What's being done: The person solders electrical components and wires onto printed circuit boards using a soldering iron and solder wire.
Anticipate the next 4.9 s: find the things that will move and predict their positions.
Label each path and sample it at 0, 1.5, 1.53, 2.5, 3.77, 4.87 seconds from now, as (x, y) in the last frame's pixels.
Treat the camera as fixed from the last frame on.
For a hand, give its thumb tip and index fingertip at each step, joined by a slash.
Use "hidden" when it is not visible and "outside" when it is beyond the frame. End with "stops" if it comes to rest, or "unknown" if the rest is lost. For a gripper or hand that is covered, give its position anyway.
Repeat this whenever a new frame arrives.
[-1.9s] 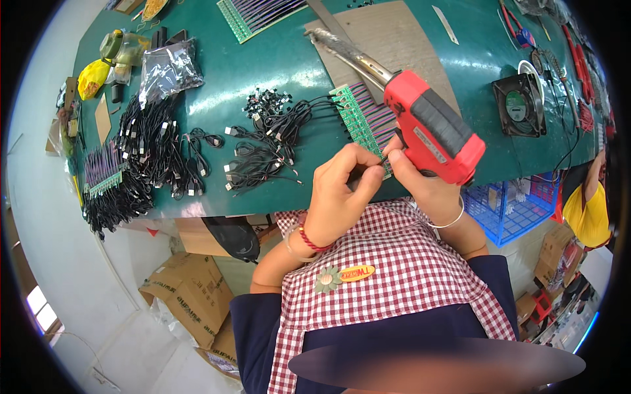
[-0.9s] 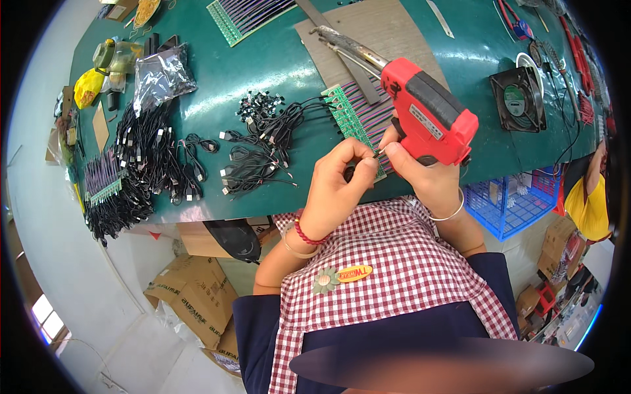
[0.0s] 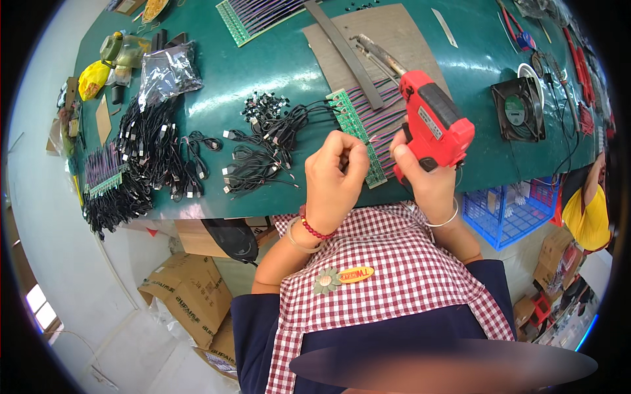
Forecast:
red soldering gun: (430, 116) (437, 165) (437, 165) (442, 169) (441, 171) (485, 142)
coiled black USB cable: (344, 163) hidden hidden hidden hidden (288, 133)
left hand: (360, 147)/(356, 151) (337, 116)/(333, 117) stops
right hand: (395, 147)/(396, 141) (423, 189)/(425, 176) (423, 189)/(425, 176) (428, 190)/(430, 172) (423, 194)/(426, 180) (464, 162)/(456, 139)

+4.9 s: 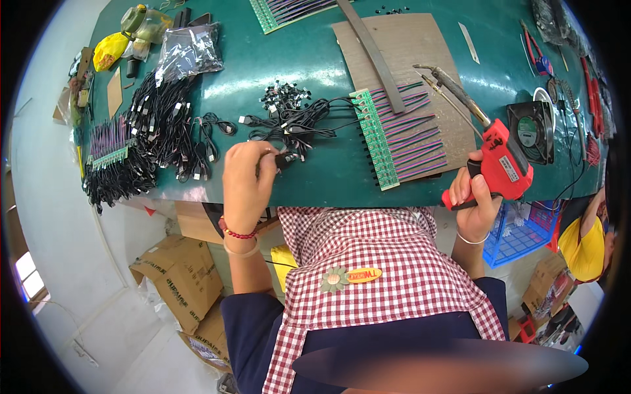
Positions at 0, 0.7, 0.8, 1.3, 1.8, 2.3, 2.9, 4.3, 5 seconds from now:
red soldering gun: (500, 160) (465, 135) (448, 126) (447, 132) (438, 132) (435, 119) (442, 118) (450, 182) (452, 183)
coiled black USB cable: (280, 160) (342, 152) (355, 159) (367, 168) (366, 166) (364, 163) (365, 164) hidden hidden
left hand: (269, 157)/(270, 153) (368, 140)/(361, 138) (375, 149)/(368, 147) (385, 165)/(383, 160) (387, 157)/(382, 158) (387, 151)/(384, 158) (378, 153)/(376, 151) (363, 121)/(360, 118) (361, 121)/(359, 117)
right hand: (478, 176)/(472, 152) (425, 160)/(435, 128) (414, 155)/(425, 125) (414, 160)/(421, 136) (406, 160)/(410, 148) (402, 154)/(410, 123) (408, 149)/(411, 144) (433, 204)/(438, 187) (437, 201)/(439, 185)

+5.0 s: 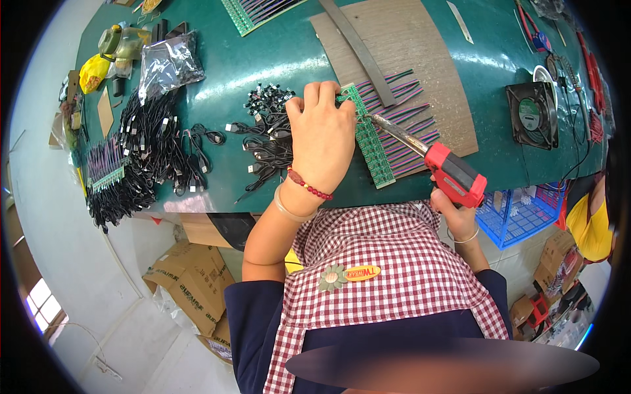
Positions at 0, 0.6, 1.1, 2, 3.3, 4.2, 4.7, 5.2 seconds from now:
red soldering gun: (450, 172) (452, 173) (452, 173) (453, 177) (493, 161) (457, 118) (439, 141) (440, 111)
coiled black USB cable: hidden hidden hidden hidden (287, 146) (346, 177) (353, 178) (361, 176)
right hand: (436, 192)/(437, 176) (436, 193)/(438, 173) (436, 193)/(437, 175) (436, 196)/(437, 177) (466, 179)/(462, 156) (414, 151)/(423, 119) (398, 171)/(399, 154) (400, 148)/(409, 122)

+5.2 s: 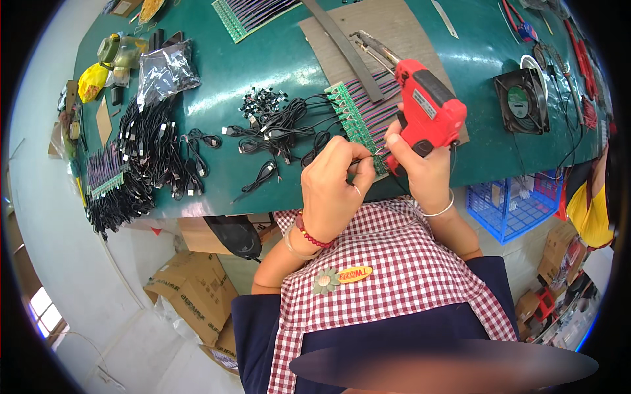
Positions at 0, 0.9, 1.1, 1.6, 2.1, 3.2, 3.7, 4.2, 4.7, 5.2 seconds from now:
red soldering gun: (426, 103) (456, 136) (450, 165) (445, 172) (447, 173) (444, 173) (444, 173) (444, 175) (440, 178) (438, 179)
left hand: (365, 158)/(362, 157) (341, 133)/(341, 128) (341, 125)/(339, 122) stops
right hand: (390, 142)/(397, 116) (431, 165)/(433, 147) (431, 189)/(436, 169) (429, 195)/(432, 175) (429, 195)/(432, 177) (429, 196)/(432, 178) (429, 197)/(432, 178) (428, 199)/(431, 180) (425, 199)/(428, 181) (422, 202)/(425, 186)

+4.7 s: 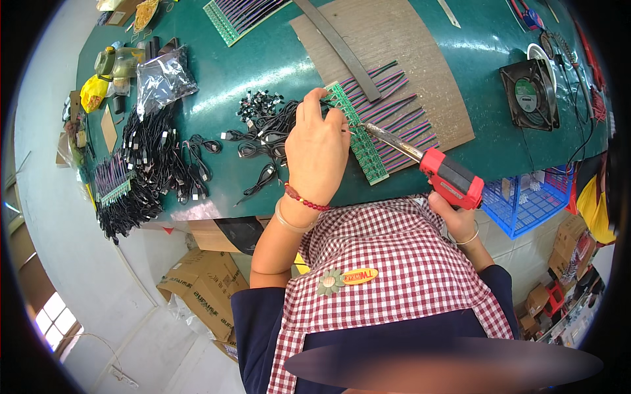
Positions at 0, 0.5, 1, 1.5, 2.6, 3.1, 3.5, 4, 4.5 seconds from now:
red soldering gun: (446, 176) (443, 177) (449, 178) (452, 178) (439, 136) (445, 121) (447, 131) (450, 117) (407, 133)
left hand: (341, 126)/(338, 124) (342, 127)/(341, 123) (342, 126)/(341, 121) (341, 126)/(341, 121) (385, 174)/(373, 172) (390, 180)/(380, 183) (387, 176)/(382, 177) (377, 175)/(370, 173) (381, 179)/(378, 174)
right hand: (430, 199)/(433, 180) (428, 201)/(431, 184) (430, 200)/(434, 186) (434, 198)/(436, 179) (400, 162)/(402, 147) (405, 162)/(408, 131) (402, 167)/(413, 130) (410, 157)/(415, 134) (397, 181)/(395, 146)

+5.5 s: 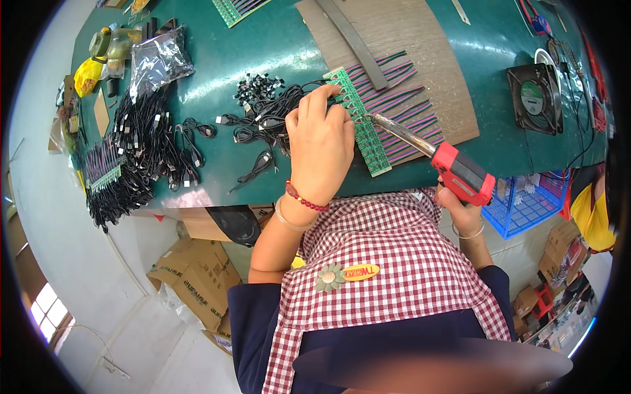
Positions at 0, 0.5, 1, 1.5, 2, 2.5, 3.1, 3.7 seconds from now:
red soldering gun: (456, 171) (461, 175) (460, 174) (455, 179) (459, 181) (456, 180) (480, 171) (507, 138)
right hand: (438, 195)/(441, 176) (441, 193)/(443, 178) (439, 196)/(442, 182) (437, 198)/(439, 182) (439, 198)/(440, 179) (436, 198)/(438, 179) (456, 186)/(453, 165) (494, 159)/(478, 132)

